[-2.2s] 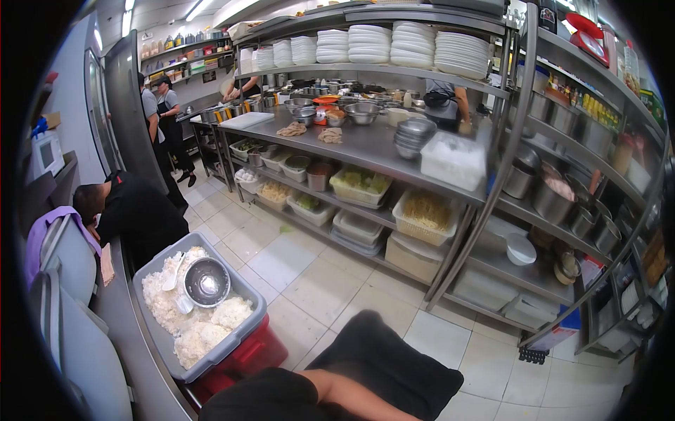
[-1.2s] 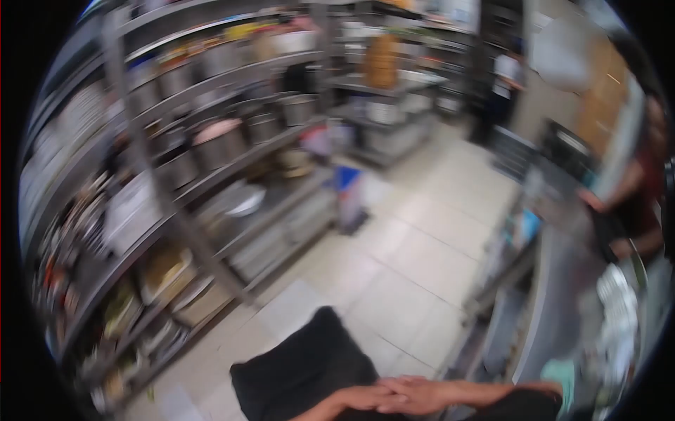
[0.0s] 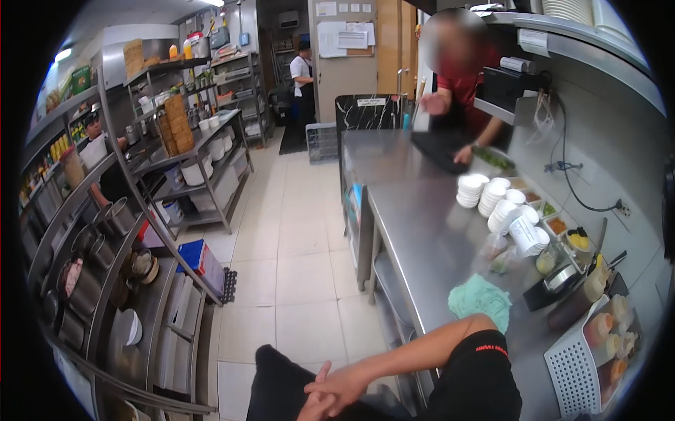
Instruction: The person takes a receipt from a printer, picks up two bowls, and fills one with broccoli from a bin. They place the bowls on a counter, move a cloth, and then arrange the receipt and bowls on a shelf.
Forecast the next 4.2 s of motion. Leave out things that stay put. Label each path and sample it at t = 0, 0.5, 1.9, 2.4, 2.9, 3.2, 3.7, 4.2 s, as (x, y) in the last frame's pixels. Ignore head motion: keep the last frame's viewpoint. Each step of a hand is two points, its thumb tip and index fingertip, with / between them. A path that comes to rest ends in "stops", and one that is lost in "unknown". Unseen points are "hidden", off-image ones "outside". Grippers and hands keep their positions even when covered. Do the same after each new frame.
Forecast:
white printed receipt: (515, 64) (515, 64) (512, 61) (500, 55) (355, 118) (206, 257) (171, 347) (171, 358)
left hand: (339, 400)/(342, 383) (325, 367)/(325, 358) (322, 358)/(325, 360) (319, 359)/(324, 361) (321, 330)/(334, 331) (236, 290)/(286, 274) (180, 289)/(204, 273) (194, 301)/(204, 281)
right hand: (335, 415)/(312, 394) (332, 333)/(318, 308) (510, 67)/(515, 63) (513, 50)/(513, 50) (396, 114)/(400, 105) (275, 244)/(274, 211) (235, 318)/(231, 290) (228, 325)/(231, 311)

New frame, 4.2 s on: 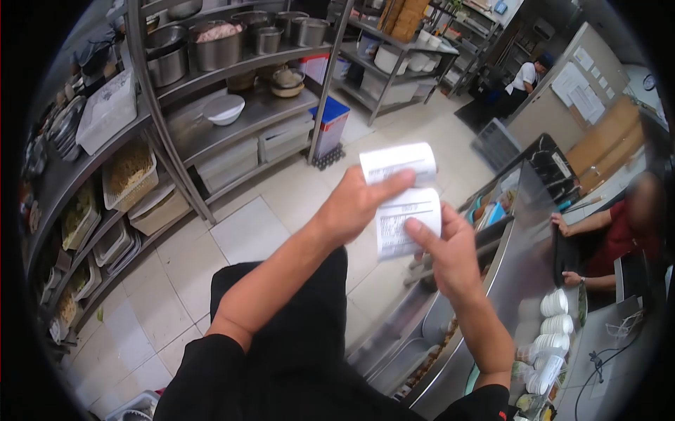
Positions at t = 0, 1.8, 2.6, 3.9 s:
white printed receipt: (407, 221) (223, 319) hidden hidden
torn-off white receipt slip: hidden hidden (304, 287) (358, 249)
left hand: (411, 174)/(423, 166) (263, 290)/(268, 285) (296, 292)/(295, 291) (350, 246)/(345, 255)
right hand: (412, 221)/(412, 209) (267, 281)/(271, 273) unknown

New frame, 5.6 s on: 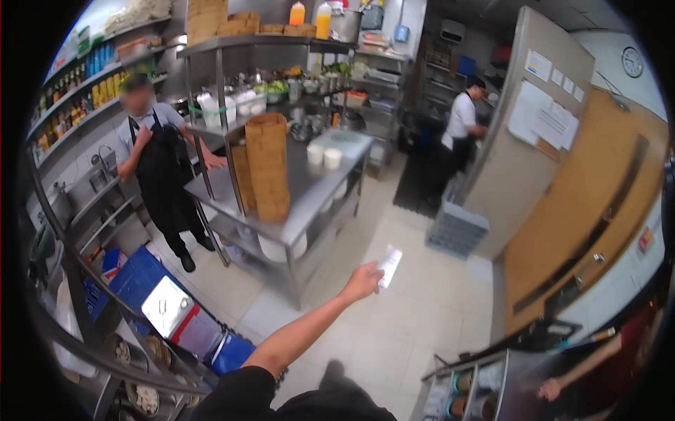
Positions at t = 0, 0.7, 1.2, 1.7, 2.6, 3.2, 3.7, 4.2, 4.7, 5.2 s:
torn-off white receipt slip: (389, 265) (329, 64) (314, 51) hidden hidden hidden hidden hidden hidden hidden
steel bowl of pale yellow strips: (146, 399) (146, 399) (146, 399) (146, 399) (146, 399) (146, 399) (146, 399) (146, 399) (149, 384) hidden
left hand: (380, 254)/(379, 255) (330, 69)/(332, 72) (314, 49)/(315, 51) unknown

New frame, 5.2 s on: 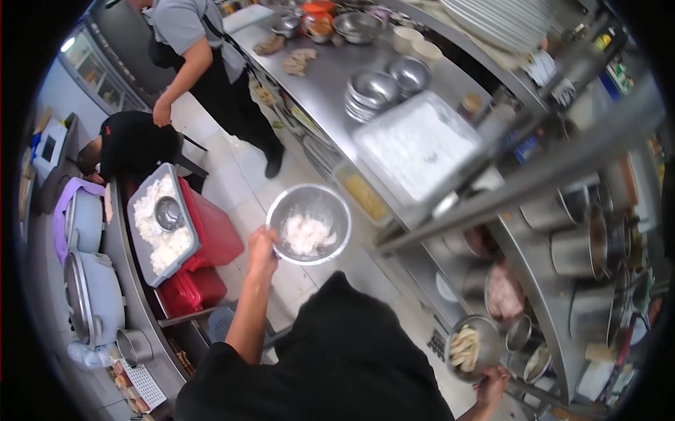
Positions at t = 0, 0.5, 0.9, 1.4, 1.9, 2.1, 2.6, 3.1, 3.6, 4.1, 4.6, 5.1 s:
steel bowl of white floured pieces: (308, 224) (251, 123) (195, 133) (205, 60) (225, 18) (233, 9) outside outside (276, 0) stops
steel bowl of pale yellow strips: (471, 348) (333, 180) (280, 69) (264, 47) (251, 25) (255, 15) (276, 5) (281, 5) (286, 5) stops
left hand: (277, 237)/(280, 227) (223, 141)/(223, 138) (180, 149)/(182, 147) (193, 71)/(193, 70) (215, 26)/(214, 26) (224, 17)/(224, 17) (261, 2)/(260, 2) (277, 4)/(278, 5) (251, 7)/(255, 8) (230, 61)/(230, 67) (215, 73)/(215, 84) (212, 88)/(213, 97)
right hand: (491, 367)/(490, 367) (353, 187)/(352, 183) (291, 71)/(291, 71) (269, 47)/(271, 46) (255, 25)/(258, 25) (258, 16)/(261, 16) (277, 7)/(278, 7) (292, 10)/(293, 11) (260, 6)/(264, 6) (268, 9)/(271, 7) (297, 6)/(300, 3) (285, 23)/(289, 22)

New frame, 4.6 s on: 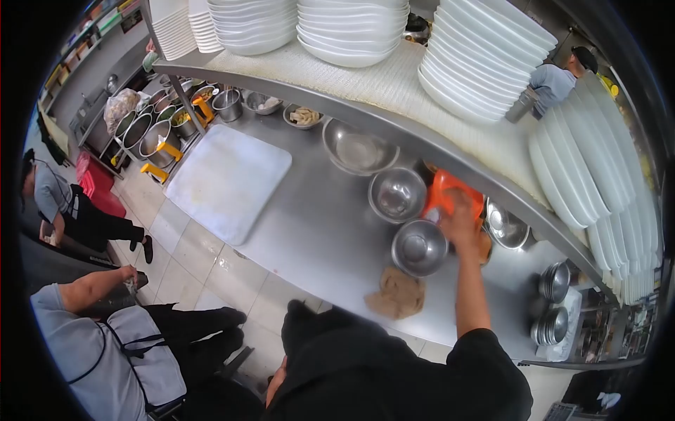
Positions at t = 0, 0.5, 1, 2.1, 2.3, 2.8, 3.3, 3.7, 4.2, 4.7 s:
small steel mixing bowl: (398, 195) (398, 195) (377, 202) (234, 305) (229, 292) (227, 282) (236, 288) (231, 290) (227, 286) (226, 287)
white plastic basket of broccoli: hidden hidden (208, 241) (218, 231) (212, 235) (217, 242) stops
handful of broccoli florets: hidden hidden hidden hidden hidden hidden (238, 241) (236, 229) (234, 216) (244, 217)
left hand: (286, 353)/(290, 356) (290, 364)/(297, 367) (268, 357)/(265, 354) (233, 321)/(232, 316) (227, 307)/(226, 304) (225, 296)/(225, 294) (236, 302)/(235, 304) (230, 303)/(229, 301) (226, 300)/(225, 297) (224, 302)/(223, 299)
right hand: (441, 206)/(445, 194) (387, 224)/(388, 215) (367, 213)/(382, 213) (233, 252)/(228, 240) (225, 260)/(219, 248) (235, 238)/(239, 229) (237, 242)/(234, 236) (224, 224)/(226, 206) (233, 221)/(230, 209) (236, 209)/(237, 206)

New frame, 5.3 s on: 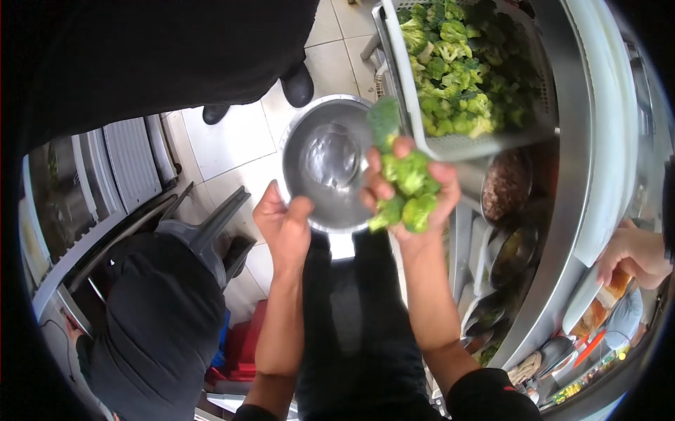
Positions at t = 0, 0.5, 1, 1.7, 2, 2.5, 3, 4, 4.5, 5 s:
small steel mixing bowl: (335, 163) (346, 168) (345, 162) (333, 149) (335, 150) (343, 150) (341, 147) (342, 142) (335, 158) (341, 152)
handful of broccoli florets: (403, 177) (338, 175) (349, 159) (339, 150) (338, 144) (345, 133) (344, 129) (346, 126) (341, 140) (348, 135)
single broccoli floret: hidden hidden (331, 183) (327, 173) (324, 168) (326, 164) (374, 151) hidden hidden hidden
left hand: (303, 202)/(305, 180) (311, 199)/(315, 181) (306, 191)/(306, 163) (302, 184)/(301, 161) (304, 183)/(301, 162) (313, 185)/(310, 162) (310, 183)/(307, 160) (303, 176)/(304, 152) (298, 190)/(298, 167) (303, 186)/(303, 161)
right hand: (439, 161)/(403, 150) (375, 159)/(352, 152) (436, 169)/(453, 147) (416, 149)/(420, 125) (416, 148)/(420, 124) (339, 176)/(336, 155) (399, 146)/(398, 135) (501, 127)/(522, 99) (517, 70)/(536, 65) (493, 118)/(530, 107)

